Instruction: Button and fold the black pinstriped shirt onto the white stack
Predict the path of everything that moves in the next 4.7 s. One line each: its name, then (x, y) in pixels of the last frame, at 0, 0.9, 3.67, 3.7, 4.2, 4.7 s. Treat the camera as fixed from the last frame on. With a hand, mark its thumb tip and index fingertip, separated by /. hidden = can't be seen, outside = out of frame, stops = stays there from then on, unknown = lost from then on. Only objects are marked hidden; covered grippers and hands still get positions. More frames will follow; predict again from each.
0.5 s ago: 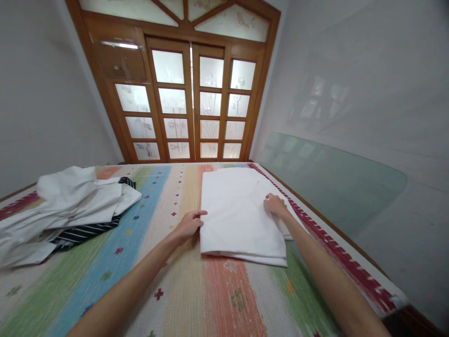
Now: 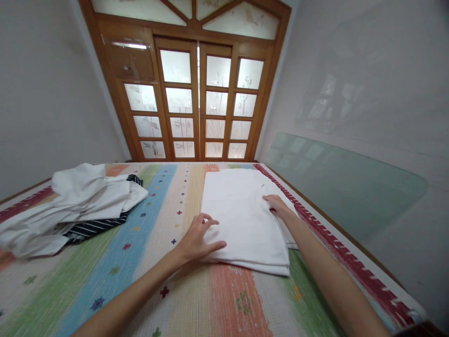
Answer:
white collared shirt: (242, 223) (247, 221) (200, 236) (200, 236) (212, 222) (205, 235)
left hand: (221, 247)/(219, 227) (225, 216)/(231, 214) (148, 173)/(155, 175) (148, 173)/(154, 175) (132, 164)/(142, 165) (135, 215)/(142, 215)

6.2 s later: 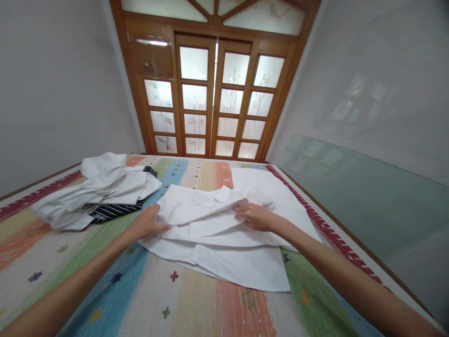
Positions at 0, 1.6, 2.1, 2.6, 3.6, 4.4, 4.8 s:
crumpled white shirt: (91, 187) hidden hidden (74, 195) (80, 200) stops
right hand: (245, 222)/(237, 221) (281, 214)/(277, 217) (275, 212)/(272, 215) unknown

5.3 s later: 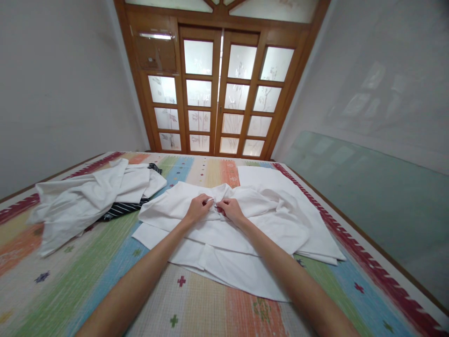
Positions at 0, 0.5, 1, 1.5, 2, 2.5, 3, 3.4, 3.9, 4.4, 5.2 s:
white collared shirt: (219, 234) (221, 231) (224, 226) (223, 227) (220, 233) stops
left hand: (211, 199)/(212, 204) (201, 187)/(201, 192) (216, 182)/(216, 185) (205, 178)/(204, 182) (209, 204)/(212, 204) (216, 204)/(220, 204) (217, 200)/(215, 203) (221, 199)/(218, 202) (217, 207)/(228, 201) (219, 206)/(217, 206) (219, 204)/(220, 201)
right hand: (217, 204)/(219, 210) (241, 184)/(238, 198) (224, 186)/(227, 199) (227, 185)/(228, 188) (219, 205)/(220, 212) (218, 206)/(217, 205) (219, 204)/(218, 207) (220, 204)/(220, 206) (222, 202)/(222, 206) (224, 201)/(224, 204) (221, 201)/(227, 209)

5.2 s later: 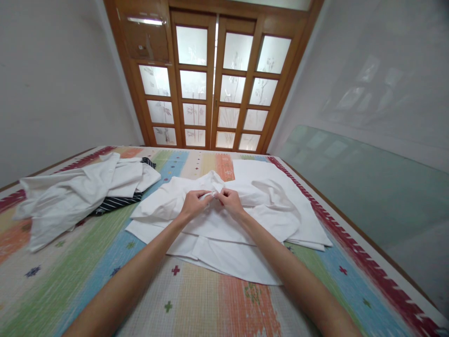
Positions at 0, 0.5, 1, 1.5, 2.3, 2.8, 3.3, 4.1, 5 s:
left hand: (213, 197)/(214, 194) (215, 199)/(213, 195) (215, 198)/(213, 197) (216, 199)/(213, 195) (214, 201)/(212, 197) (216, 198)/(213, 197) (211, 198)/(212, 197) (220, 232)/(225, 228) (121, 200)/(122, 203)
right hand: (215, 194)/(221, 201) (213, 195)/(220, 201) (215, 197)/(221, 203) (216, 195)/(219, 202) (216, 195)/(220, 199) (215, 194)/(222, 189) (220, 196)/(224, 191) (231, 206)/(227, 196) (271, 192)/(260, 178)

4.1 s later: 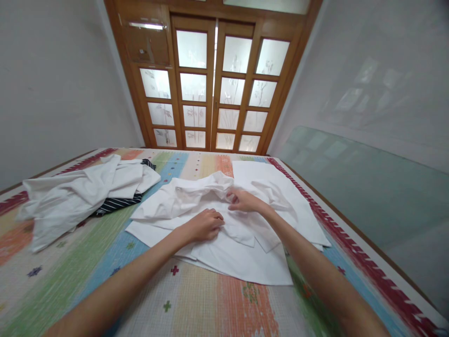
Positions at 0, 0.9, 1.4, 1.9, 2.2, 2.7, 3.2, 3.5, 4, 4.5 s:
white collared shirt: (221, 227) (210, 219) (220, 221) (217, 218) (217, 218) (214, 219) (215, 223) stops
left hand: (218, 233)/(223, 229) (121, 201)/(122, 204) (199, 207)/(198, 209) (183, 173)/(170, 180) (190, 162)/(182, 167) (185, 164)/(180, 164) (209, 194)/(212, 192) stops
right hand: (230, 207)/(226, 197) (270, 193)/(259, 179) (275, 197)/(271, 190) (270, 183)/(263, 180) (229, 175)/(219, 170) (218, 193)/(217, 196) (218, 193)/(216, 194) (222, 192)/(215, 184) (217, 193)/(212, 189) (213, 194)/(212, 197)

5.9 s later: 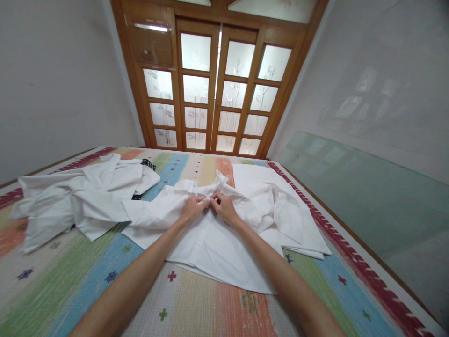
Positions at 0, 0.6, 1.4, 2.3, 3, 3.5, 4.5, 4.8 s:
left hand: (211, 201)/(211, 206) (211, 201)/(211, 206) (208, 202)/(208, 202) (197, 184)/(196, 184) (205, 201)/(214, 201) (215, 208)/(214, 210) (213, 210)/(209, 215) (214, 211)/(210, 215)
right hand: (211, 199)/(210, 202) (212, 200)/(212, 204) (221, 196)/(220, 198) (206, 196)/(213, 204) (216, 202)/(216, 209) (219, 203)/(219, 211) (217, 206)/(219, 211) (216, 208)/(217, 211)

